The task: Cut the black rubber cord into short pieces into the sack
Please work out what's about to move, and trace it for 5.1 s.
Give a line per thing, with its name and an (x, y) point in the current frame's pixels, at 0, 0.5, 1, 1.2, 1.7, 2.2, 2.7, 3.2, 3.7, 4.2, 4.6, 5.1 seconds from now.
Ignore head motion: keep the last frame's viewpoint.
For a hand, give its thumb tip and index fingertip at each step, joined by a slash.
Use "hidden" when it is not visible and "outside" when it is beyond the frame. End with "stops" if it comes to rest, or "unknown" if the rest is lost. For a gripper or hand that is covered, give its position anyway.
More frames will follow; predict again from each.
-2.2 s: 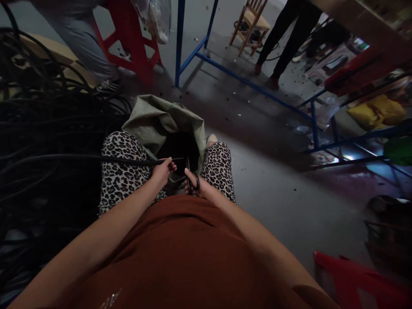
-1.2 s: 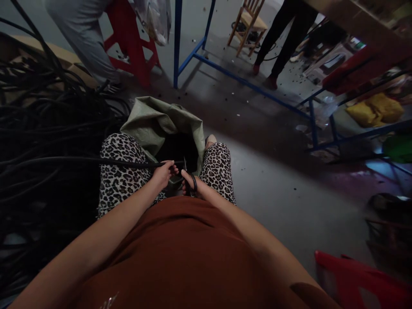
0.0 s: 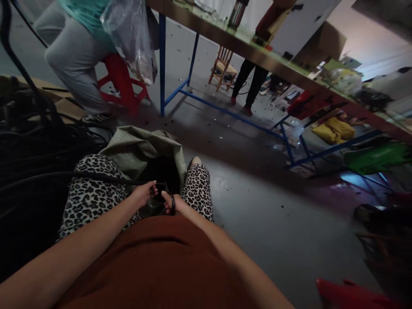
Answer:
black rubber cord: (116, 180) (140, 158) (131, 171) (128, 177) (118, 175) (114, 188) (118, 197) (114, 195) (108, 195) stops
black-handled scissors: (170, 197) (177, 191) (171, 194) (171, 193) (177, 197) (178, 201) (178, 200) (175, 203) (167, 200) stops
left hand: (156, 183)/(153, 184) (164, 188)/(160, 187) unknown
right hand: (162, 192)/(164, 203) (170, 187)/(165, 194) (159, 194)/(160, 197) (161, 195)/(163, 197) (170, 193)/(168, 200) (168, 199)/(169, 201) (169, 198)/(170, 202) (168, 200)/(169, 208) (162, 200)/(162, 209) stops

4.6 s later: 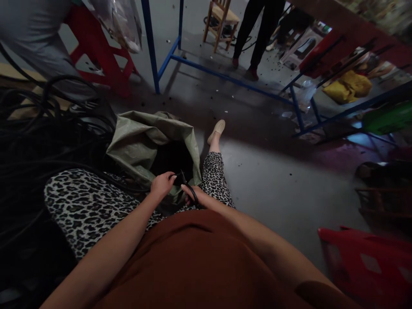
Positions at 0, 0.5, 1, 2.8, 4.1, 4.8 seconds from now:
left hand: (174, 176)/(174, 174) (174, 177)/(174, 176) (176, 179)/(175, 177) (174, 180)/(174, 176) (170, 184)/(170, 182) (169, 182)/(168, 180)

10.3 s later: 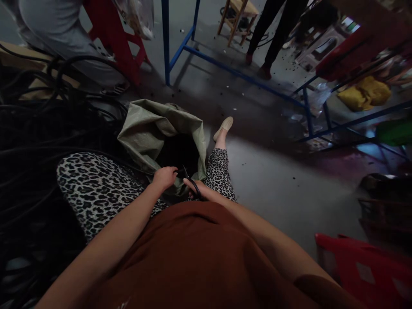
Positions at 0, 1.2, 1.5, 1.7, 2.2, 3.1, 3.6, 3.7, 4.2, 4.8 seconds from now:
black rubber cord: (138, 172) (138, 169) (139, 169) (138, 169) (138, 169) (139, 168) (138, 164) stops

